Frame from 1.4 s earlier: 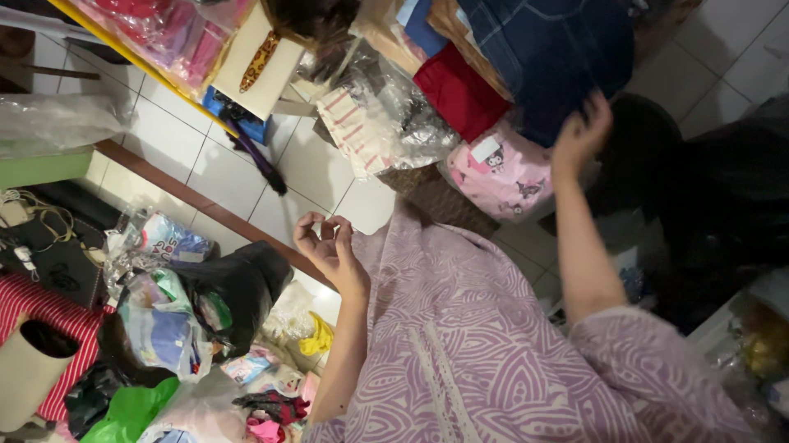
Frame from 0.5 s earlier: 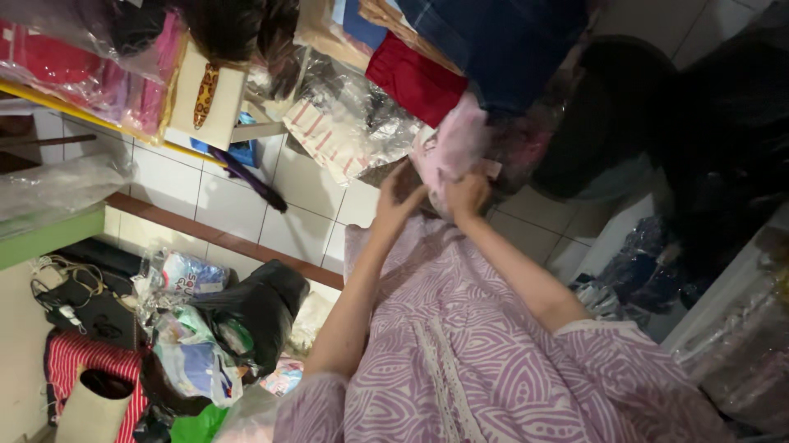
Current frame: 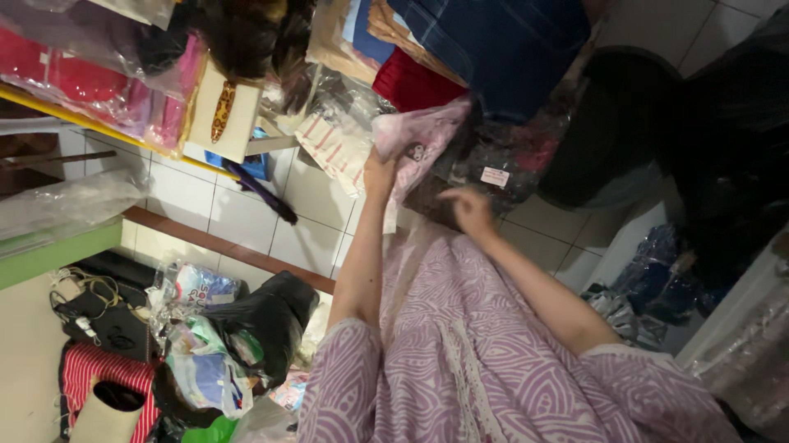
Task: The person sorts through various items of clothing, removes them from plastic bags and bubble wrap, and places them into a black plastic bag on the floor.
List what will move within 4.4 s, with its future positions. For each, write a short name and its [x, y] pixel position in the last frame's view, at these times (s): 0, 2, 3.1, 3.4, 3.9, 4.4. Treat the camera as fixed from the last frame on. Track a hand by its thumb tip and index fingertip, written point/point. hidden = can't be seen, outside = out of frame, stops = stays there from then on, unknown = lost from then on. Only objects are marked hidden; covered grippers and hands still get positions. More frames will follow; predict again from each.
pink cartoon-print garment: [417, 138] hidden hidden hidden outside outside
bagged black and red garment: [503, 158] [362, 215] [258, 343] outside outside outside
bagged black and red garment: hidden [462, 159] [418, 225] [324, 297] [210, 435] outside
left hand: [398, 152]/[380, 141] [342, 240]/[346, 236] [299, 329]/[301, 317] [272, 414]/[266, 407] outside outside
right hand: [460, 201]/[447, 192] [496, 161]/[503, 160] [452, 186]/[453, 189] [353, 240]/[357, 238] [243, 352]/[234, 343] [233, 395]/[223, 387]

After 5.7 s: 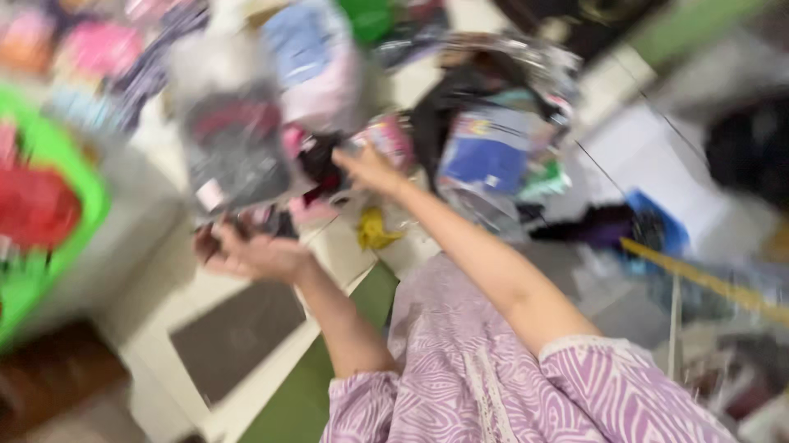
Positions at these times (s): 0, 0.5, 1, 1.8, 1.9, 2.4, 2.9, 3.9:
bagged black and red garment: [234, 133] [240, 152] stops
black garment with tag: outside outside outside outside outside outside [577, 354] [517, 298]
clear plastic bag: outside outside outside outside outside outside [571, 363] [519, 313]
translucent white plastic wrap: hidden hidden hidden hidden hidden [626, 416] [592, 296] [476, 255]
left hand: [226, 226]/[203, 230] [494, 206]/[483, 187] [585, 363]/[583, 339] [575, 395]/[578, 377] [580, 405]/[583, 388] outside [567, 382]/[561, 357] [502, 334]/[490, 309]
right hand: [338, 158]/[356, 140] [560, 365]/[560, 361] outside outside outside outside outside [612, 415]/[623, 417]

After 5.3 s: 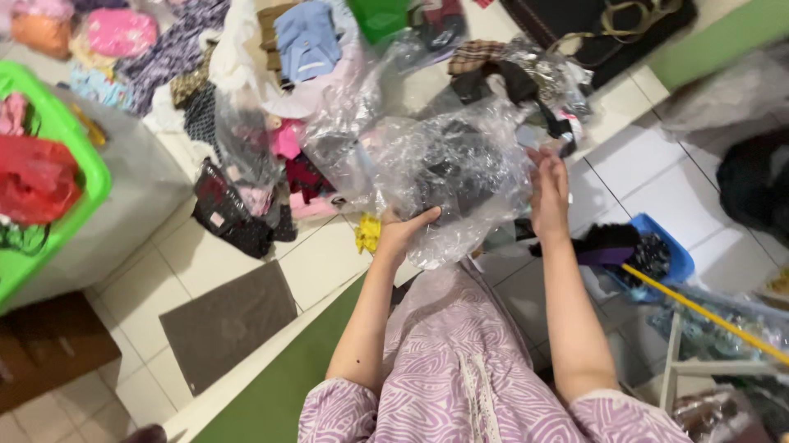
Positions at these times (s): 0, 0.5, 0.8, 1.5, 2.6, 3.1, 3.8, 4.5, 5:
black garment with tag: [454, 170] [599, 211] [659, 253] [671, 278] outside outside [704, 377] [723, 287] outside
clear plastic bag: [454, 182] [590, 219] [654, 249] [717, 275] outside outside [714, 373] [718, 296] outside
translucent white plastic wrap: [360, 129] [570, 103] [659, 142] [700, 171] [708, 218] [739, 253] [754, 315] outside outside
left hand: [438, 213]/[422, 195] [524, 207]/[507, 192] [600, 261]/[590, 214] [613, 252]/[617, 220] [646, 235]/[643, 221] [681, 264]/[682, 240] [721, 332]/[734, 331] [758, 235]/outside [745, 126]/outside
right hand: [519, 173]/[546, 156] [667, 226]/[669, 215] [754, 244]/[722, 271] outside outside outside [701, 343]/[756, 311] [776, 257]/[767, 248] outside

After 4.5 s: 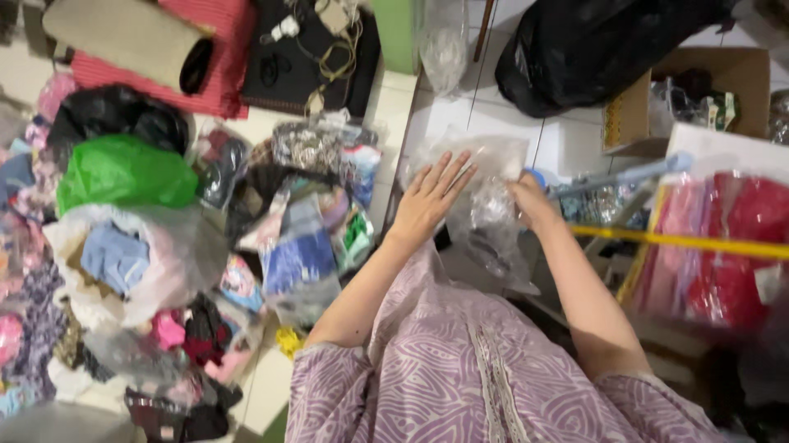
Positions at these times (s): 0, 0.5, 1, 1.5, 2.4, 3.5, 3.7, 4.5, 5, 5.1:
black garment with tag: [489, 228] [465, 122] [511, 113] [480, 89] [469, 91] [509, 32] outside [536, 28] [538, 21] [538, 19]
clear plastic bag: [492, 236] [465, 119] [507, 114] [482, 94] [468, 95] [504, 41] outside [534, 20] [549, 20] [554, 21]
translucent white plastic wrap: [462, 166] [423, 90] [437, 69] [443, 63] [445, 55] [448, 62] stops
left hand: [439, 202]/[470, 167] [410, 112]/[420, 71] [432, 39]/[439, 12] [446, 45]/[457, 28] [456, 69]/[463, 56] [480, 55]/[492, 41] [491, 28]/[502, 6] outside outside outside
right hand: [497, 184]/[492, 178] [470, 98]/[462, 76] [463, 96]/[458, 62] [461, 85]/[464, 68] [455, 92]/[447, 78] [524, 26]/[530, 19] outside [557, 34]/[535, 32] outside outside

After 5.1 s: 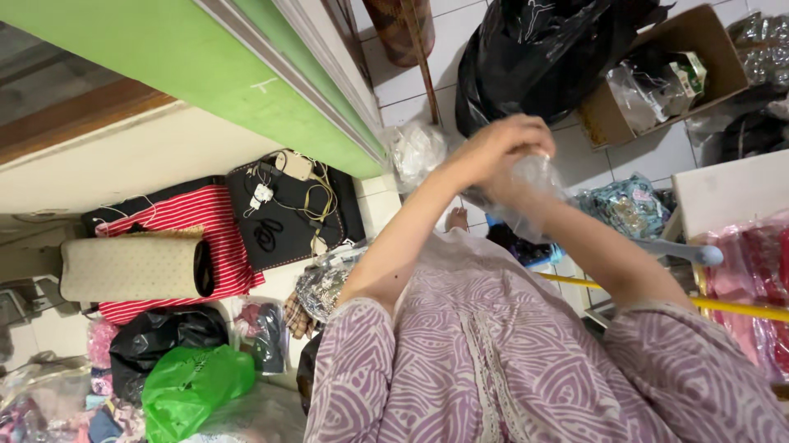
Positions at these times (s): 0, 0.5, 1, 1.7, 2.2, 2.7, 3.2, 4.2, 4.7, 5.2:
black garment with tag: [509, 190] [507, 180] [517, 167] [616, 78] [475, 153] [474, 153] [522, 140] [636, 103] outside outside
clear plastic bag: [528, 197] [532, 183] [513, 185] [435, 147] [477, 80] [459, 81] [437, 113] [501, 102] [576, 9] outside
left hand: [539, 158]/[545, 153] [499, 149]/[514, 140] [464, 185]/[470, 147] [416, 166]/[423, 146] [453, 135]/[468, 128] [400, 130]/[465, 127] [426, 135]/[436, 129] [488, 112]/[490, 121] [569, 25]/[563, 22] outside
right hand: [526, 151]/[538, 139] [529, 160]/[518, 146] [571, 163]/[568, 142] [598, 121]/[627, 104] [487, 204]/[511, 173] [482, 179]/[512, 134] [554, 134]/[559, 128] [664, 94]/[646, 77] [651, 8]/outside outside

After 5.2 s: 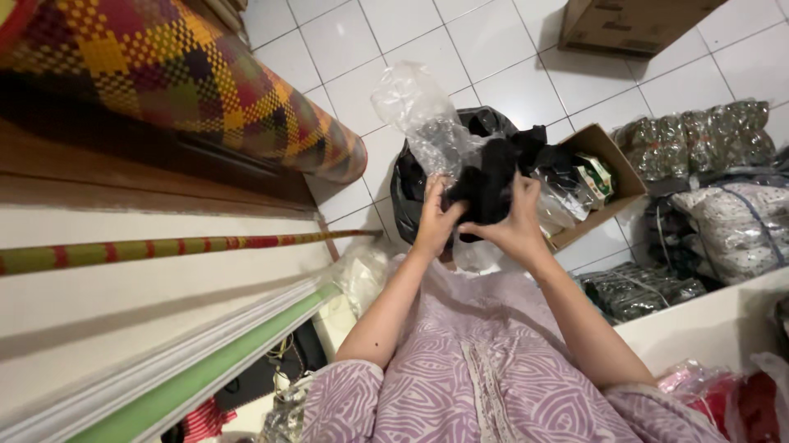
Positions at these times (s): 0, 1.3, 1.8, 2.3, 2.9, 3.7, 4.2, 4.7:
black garment with tag: [486, 185] [462, 166] [442, 184] [452, 174] [450, 169] [450, 182] [452, 137] [463, 64]
clear plastic bag: [434, 141] [406, 146] [400, 169] [404, 171] [407, 210] [392, 160] [392, 146] [383, 103]
left hand: [462, 203]/[453, 177] [411, 163]/[403, 135] [404, 165]/[411, 137] [416, 159]/[419, 128] [412, 151]/[441, 137] [408, 161]/[433, 125] [420, 114]/[441, 88] [429, 44]/outside
right hand: [463, 228]/[516, 167] [489, 185]/[525, 160] [475, 178]/[476, 188] [466, 188]/[479, 179] [440, 203]/[444, 194] [476, 145]/[467, 131] [471, 85]/[488, 59] [453, 88]/[456, 53]

